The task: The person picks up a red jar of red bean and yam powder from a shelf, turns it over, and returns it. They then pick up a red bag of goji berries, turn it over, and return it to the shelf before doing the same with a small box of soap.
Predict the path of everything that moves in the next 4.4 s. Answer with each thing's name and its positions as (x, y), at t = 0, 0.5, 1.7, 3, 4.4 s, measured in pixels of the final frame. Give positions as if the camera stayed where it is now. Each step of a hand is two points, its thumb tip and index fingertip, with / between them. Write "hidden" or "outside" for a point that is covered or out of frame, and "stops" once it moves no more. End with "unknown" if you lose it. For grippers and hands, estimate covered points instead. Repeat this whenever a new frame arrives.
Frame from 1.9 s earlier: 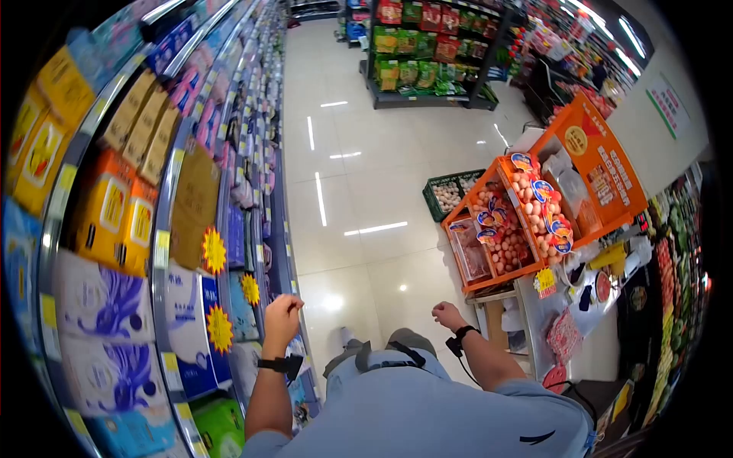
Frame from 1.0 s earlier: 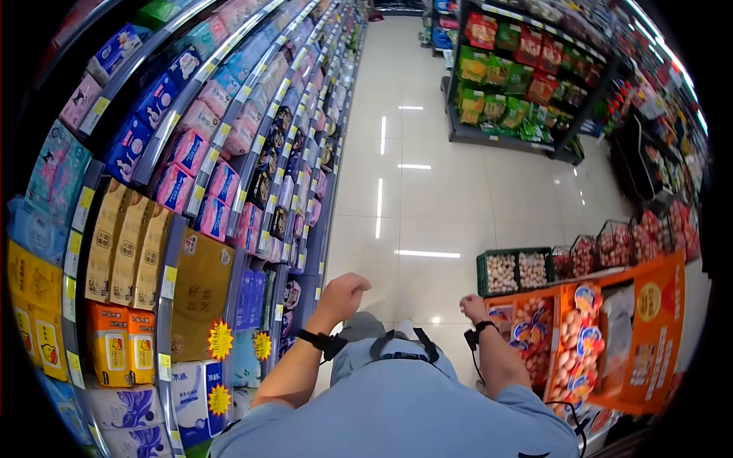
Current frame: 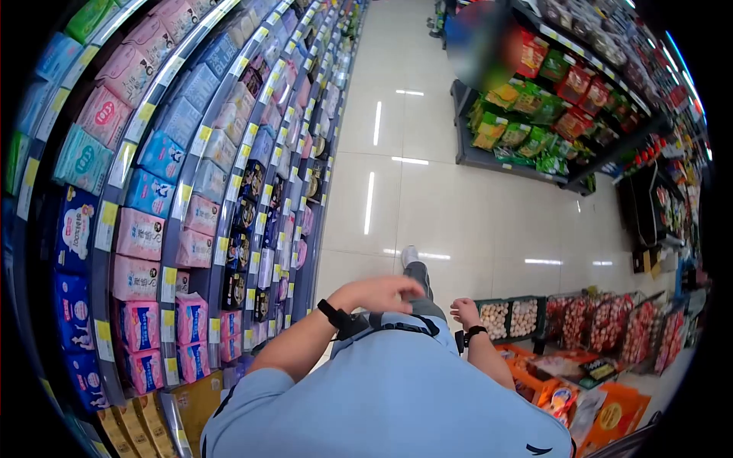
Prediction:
left hand: (408, 304)/(420, 295) (414, 236)/(412, 224) (352, 355)/(349, 347) (314, 431)/(314, 428) outside
right hand: (454, 299)/(453, 299) (463, 193)/(461, 195) (391, 230)/(392, 231) (211, 414)/(197, 413) outside

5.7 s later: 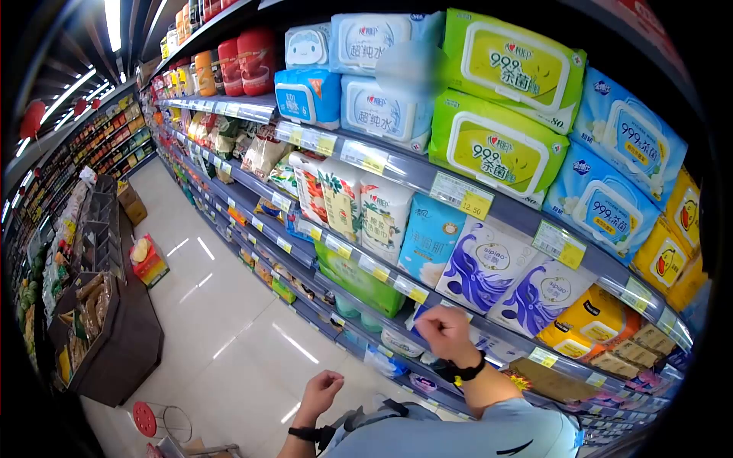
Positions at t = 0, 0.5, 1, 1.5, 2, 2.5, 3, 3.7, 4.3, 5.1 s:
left hand: (342, 378)/(341, 376) (314, 287)/(310, 277) (259, 177)/(250, 156) (270, 70)/(269, 55) (291, 50)/(313, 35) (281, 52)/(309, 40) (273, 51)/(303, 42) (278, 54)/(313, 43) (269, 55)/(284, 42) (316, 172)/(306, 174)
right hand: (419, 320)/(421, 321) (437, 363)/(442, 369) (393, 333)/(397, 338) (301, 152)/(304, 151) (331, 44)/(334, 5) (342, 52)/(349, 9) (349, 53)/(356, 11) (349, 53)/(361, 11) (342, 101)/(326, 53) (454, 389)/(483, 355)

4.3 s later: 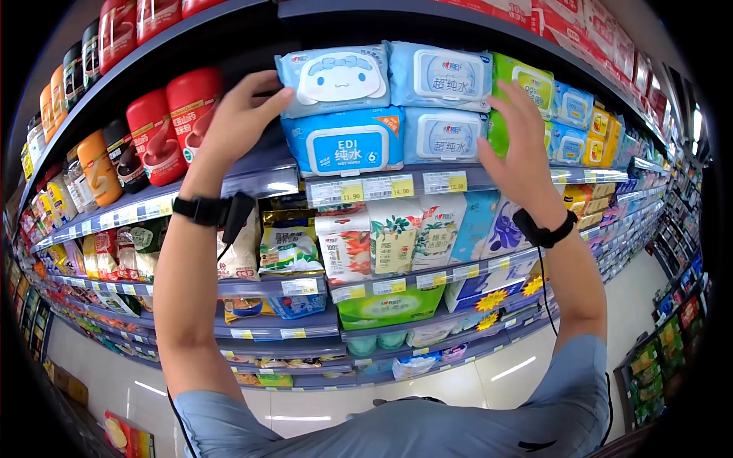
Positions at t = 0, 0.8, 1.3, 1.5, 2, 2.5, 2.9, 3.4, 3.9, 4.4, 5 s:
left hand: (289, 90)/(279, 74) (532, 193)/(540, 195) (643, 230)/(646, 230) (652, 256)/(655, 256) (631, 264)/(631, 262) (637, 266)/(637, 265) (661, 286)/(662, 285) (674, 293)/(674, 291) (692, 307)/(691, 304) unknown
right hand: (487, 136)/(493, 96) (588, 260)/(583, 239) (659, 275)/(659, 268) (662, 289)/(662, 287) (660, 281)/(664, 284) (662, 296)/(665, 300) (674, 319)/(674, 324) (683, 325)/(683, 329) unknown

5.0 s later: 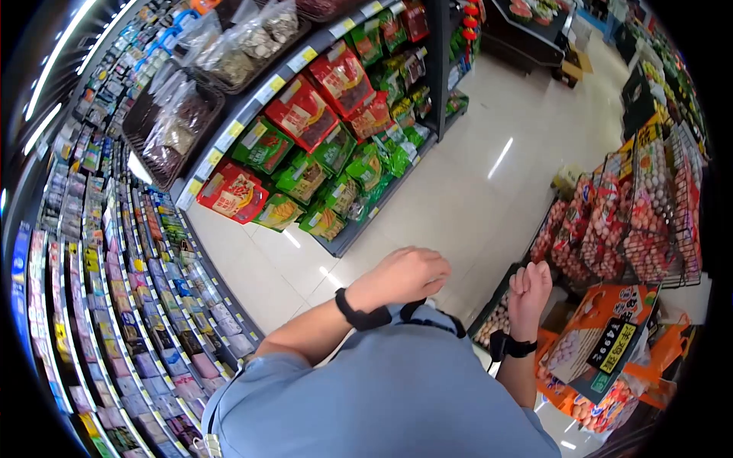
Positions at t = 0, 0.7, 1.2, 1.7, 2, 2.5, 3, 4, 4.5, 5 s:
left hand: (443, 278)/(444, 269) (432, 240)/(441, 241) (458, 265)/(472, 280) (480, 329)/(477, 325) (487, 406)/(484, 406) (497, 444)/(492, 434) outside/(514, 455) outside outside unknown
right hand: (534, 260)/(536, 279) (472, 332)/(470, 332) (468, 318)/(465, 318) (465, 374)/(463, 372) (459, 410)/(457, 407) (402, 449)/(403, 447) (447, 451)/(443, 448) outside outside unknown

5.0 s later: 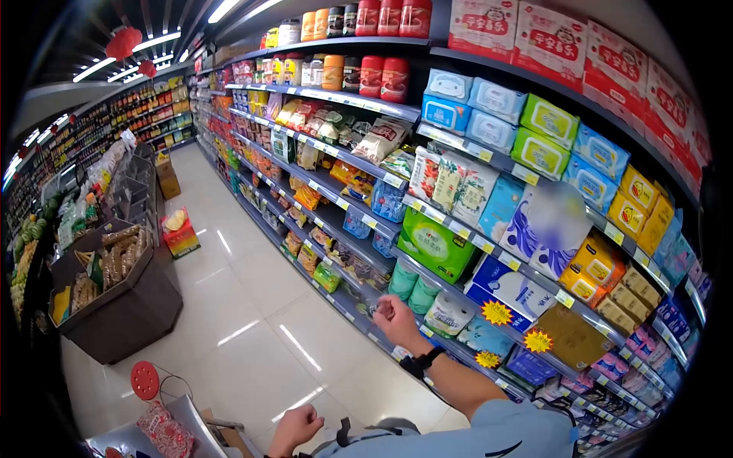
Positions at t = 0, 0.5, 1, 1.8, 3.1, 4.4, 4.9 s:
red jar of red bean and yam powder: (395, 80) (395, 80) (395, 80) (390, 79) (330, 193) (436, 261) (424, 251)
left hand: (324, 418)/(312, 420) (320, 317)/(310, 319) (320, 255)/(314, 254) (285, 216)/(287, 216) (308, 182)/(315, 175) (425, 232)/(435, 242) (412, 222)/(423, 233)
right hand: (376, 314)/(381, 302) (360, 230)/(362, 230) (362, 117)/(365, 108) (379, 66)/(391, 53) (306, 176)/(336, 176) (460, 257)/(458, 252) (448, 243)/(445, 241)

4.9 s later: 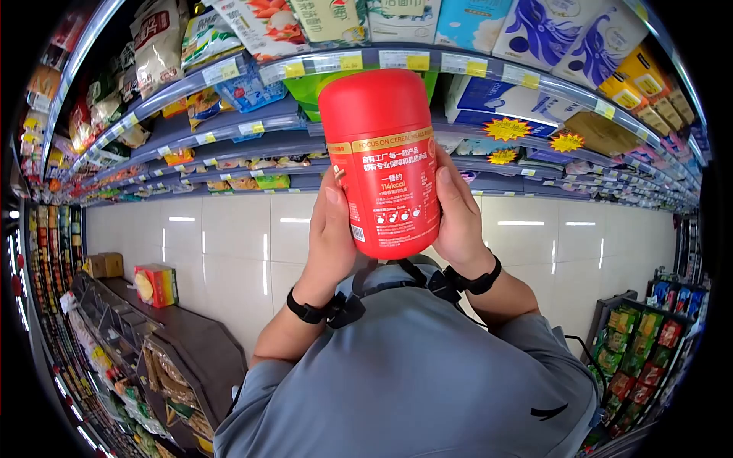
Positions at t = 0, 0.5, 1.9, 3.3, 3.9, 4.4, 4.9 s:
red jar of red bean and yam powder: (381, 164) (370, 171) (298, 144) hidden hidden hidden hidden
left hand: (329, 182)/(361, 154) (402, 217)/(333, 144) (300, 205)/(260, 156) unknown
right hand: (444, 164)/(415, 134) (414, 186)/(414, 131) (320, 228)/(342, 100) unknown

